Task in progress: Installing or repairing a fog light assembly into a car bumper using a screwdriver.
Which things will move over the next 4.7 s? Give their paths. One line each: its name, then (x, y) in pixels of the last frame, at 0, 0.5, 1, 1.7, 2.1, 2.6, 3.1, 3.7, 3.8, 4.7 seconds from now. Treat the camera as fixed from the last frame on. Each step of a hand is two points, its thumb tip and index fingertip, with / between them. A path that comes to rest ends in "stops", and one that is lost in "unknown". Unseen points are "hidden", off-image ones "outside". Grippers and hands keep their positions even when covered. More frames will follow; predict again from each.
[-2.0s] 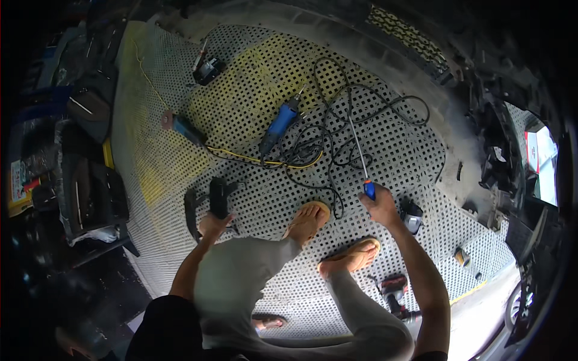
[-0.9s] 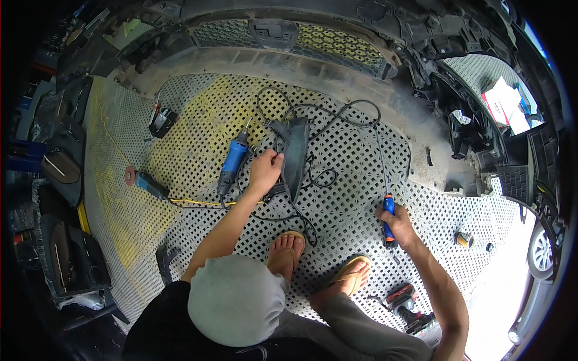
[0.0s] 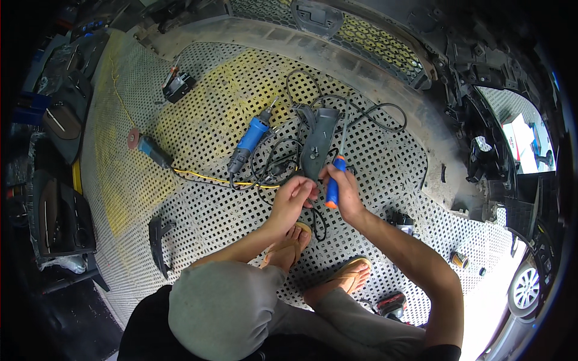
blue-handled screwdriver: (341, 153) (328, 138) (403, 210) (356, 269) (355, 268) (359, 268) (358, 267) (355, 266) (356, 267) (355, 273)
left hand: (308, 182)/(314, 185) (295, 185)/(300, 187) (303, 153)/(303, 146) (308, 150)/(311, 143) (311, 153)/(311, 146) (355, 211)/(359, 206) (378, 234)/(375, 227) (384, 225)/(380, 222) (385, 225)/(381, 222) (396, 219)/(389, 204)
right hand: (329, 167)/(322, 178) (321, 150)/(313, 160) (388, 230)/(391, 236) (348, 285)/(360, 282) (348, 282)/(360, 278) (388, 261)/(399, 264) (361, 272)/(373, 273) (360, 272)/(369, 270) (363, 272)/(373, 269) (386, 243)/(409, 233)

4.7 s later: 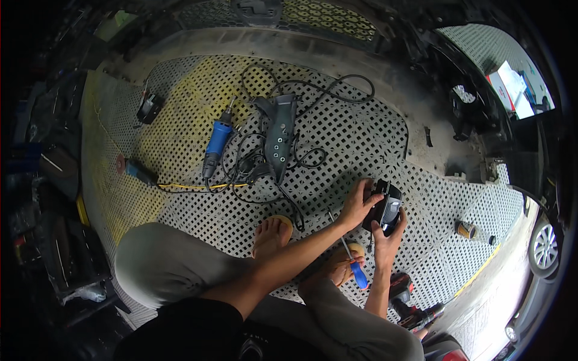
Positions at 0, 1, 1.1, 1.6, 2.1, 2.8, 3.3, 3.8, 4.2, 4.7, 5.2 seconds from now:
blue-handled screwdriver: (350, 257) (350, 257) (350, 257) (350, 257) (350, 257) (350, 257) (350, 257) (347, 266) (359, 277) (404, 226) (417, 207)
black fog light assembly: (385, 208) (324, 223) (324, 216) (365, 204) (385, 216) (399, 233) (402, 239) (396, 193) (401, 186) (431, 163) (442, 154)
small silver screw with washer: hidden hidden hidden (385, 195) (395, 210) (407, 215) (406, 209) hidden hidden hidden hidden
left hand: (381, 195)/(372, 180) (323, 196)/(326, 189) (324, 192)/(323, 182) (371, 202)/(368, 168) (394, 216)/(394, 174) (403, 223)/(403, 196) (406, 215)/(410, 203) (385, 163)/(393, 162) (389, 158)/(392, 153) (416, 134)/(427, 139) (429, 125)/(442, 132)
right hand: (374, 223)/(400, 208) (278, 158)/(278, 148) (282, 157)/(280, 147) (384, 201)/(389, 189) (396, 218)/(399, 205) (410, 223)/(415, 212) (415, 215)/(431, 196) (360, 272)/(372, 270) (355, 294)/(363, 289) (403, 257)/(412, 237) (417, 235)/(424, 218)

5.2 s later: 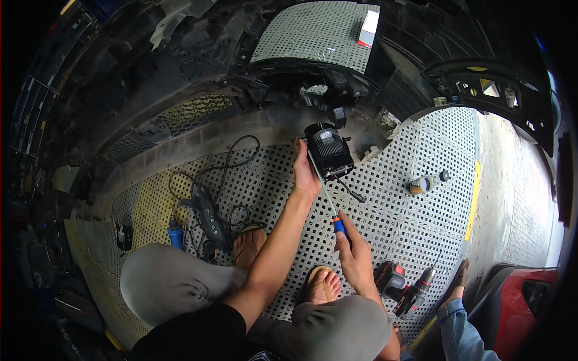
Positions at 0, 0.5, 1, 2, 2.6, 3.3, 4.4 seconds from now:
blue-handled screwdriver: (333, 210) (328, 193) (323, 173) (330, 167) (329, 172) (327, 167) (353, 216)
black fog light assembly: (329, 152) (329, 136) (333, 125) (334, 117) (334, 120) (334, 116) (330, 114)
left hand: (300, 139)/(319, 134) (300, 126)/(321, 122) (302, 107)/(318, 106) (303, 104)/(308, 102) (301, 107)/(315, 105) (300, 105)/(314, 103) (301, 98)/(309, 97)
right hand: (340, 235)/(342, 215) (329, 217)/(335, 198) (323, 197)/(332, 176) (331, 193)/(338, 174) (330, 196)/(336, 177) (328, 189)/(334, 171) (350, 238)/(359, 226)

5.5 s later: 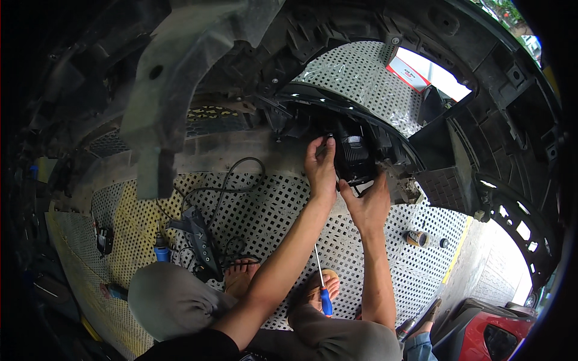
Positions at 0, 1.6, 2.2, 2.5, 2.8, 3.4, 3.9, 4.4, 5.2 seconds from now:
left hand: (330, 139)/(327, 138) (328, 145)/(328, 134) (328, 146)/(331, 132) (326, 143)/(325, 120) (329, 147)/(326, 121) (328, 147)/(330, 135) (330, 145)/(322, 123) (328, 147)/(322, 133) (329, 146)/(326, 131)

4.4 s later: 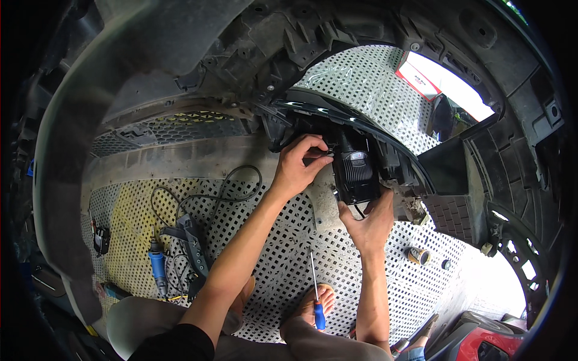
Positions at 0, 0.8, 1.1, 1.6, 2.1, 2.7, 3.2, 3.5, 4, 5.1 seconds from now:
small silver screw with washer: (330, 153) (332, 154) (330, 150) (322, 131) (322, 135) (327, 142) (327, 145) (327, 146) stops
left hand: (330, 160)/(324, 144) (331, 159)/(328, 142) (329, 155)/(329, 142) (323, 138)/(319, 116) (325, 141)/(320, 118) (328, 145)/(324, 122) (327, 151)/(316, 131) (329, 152)/(315, 129) (328, 152)/(325, 140) (322, 148)/(328, 140)
right hand: (342, 206)/(377, 191) (341, 204)/(374, 193) (340, 202)/(377, 187) (343, 192)/(384, 167) (345, 194)/(381, 169) (335, 198)/(376, 172) (341, 199)/(377, 172) stops

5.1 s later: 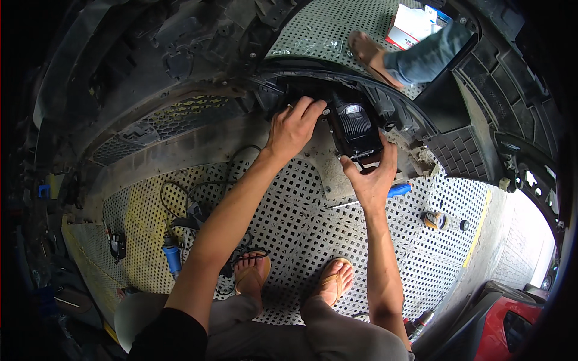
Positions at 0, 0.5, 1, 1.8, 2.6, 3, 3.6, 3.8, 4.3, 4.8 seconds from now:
blue-handled screwdriver: (385, 193) (385, 193) (385, 193) (385, 193) (385, 193) (385, 193) (378, 196) (378, 196) (386, 230) (366, 215)
small silver screw with washer: (326, 112) (326, 112) (324, 110) hidden hidden (328, 152) (330, 147) (328, 147) stops
left hand: (318, 113)/(322, 104) (320, 113)/(320, 106) (319, 116)/(318, 111) (329, 118)/(320, 116) (328, 115)/(326, 127) (321, 155)/(331, 155) (322, 144)/(333, 156) (321, 145)/(333, 155) (319, 145)/(333, 153) (319, 141)/(330, 151)
right hand: (346, 161)/(380, 132) (346, 161)/(380, 133) (345, 164)/(379, 137) (343, 162)/(378, 136) (341, 160)/(379, 134) (341, 158)/(384, 138) (397, 199)/(398, 181) (389, 201)/(387, 187) (388, 236)/(392, 230) (371, 233)/(371, 219)

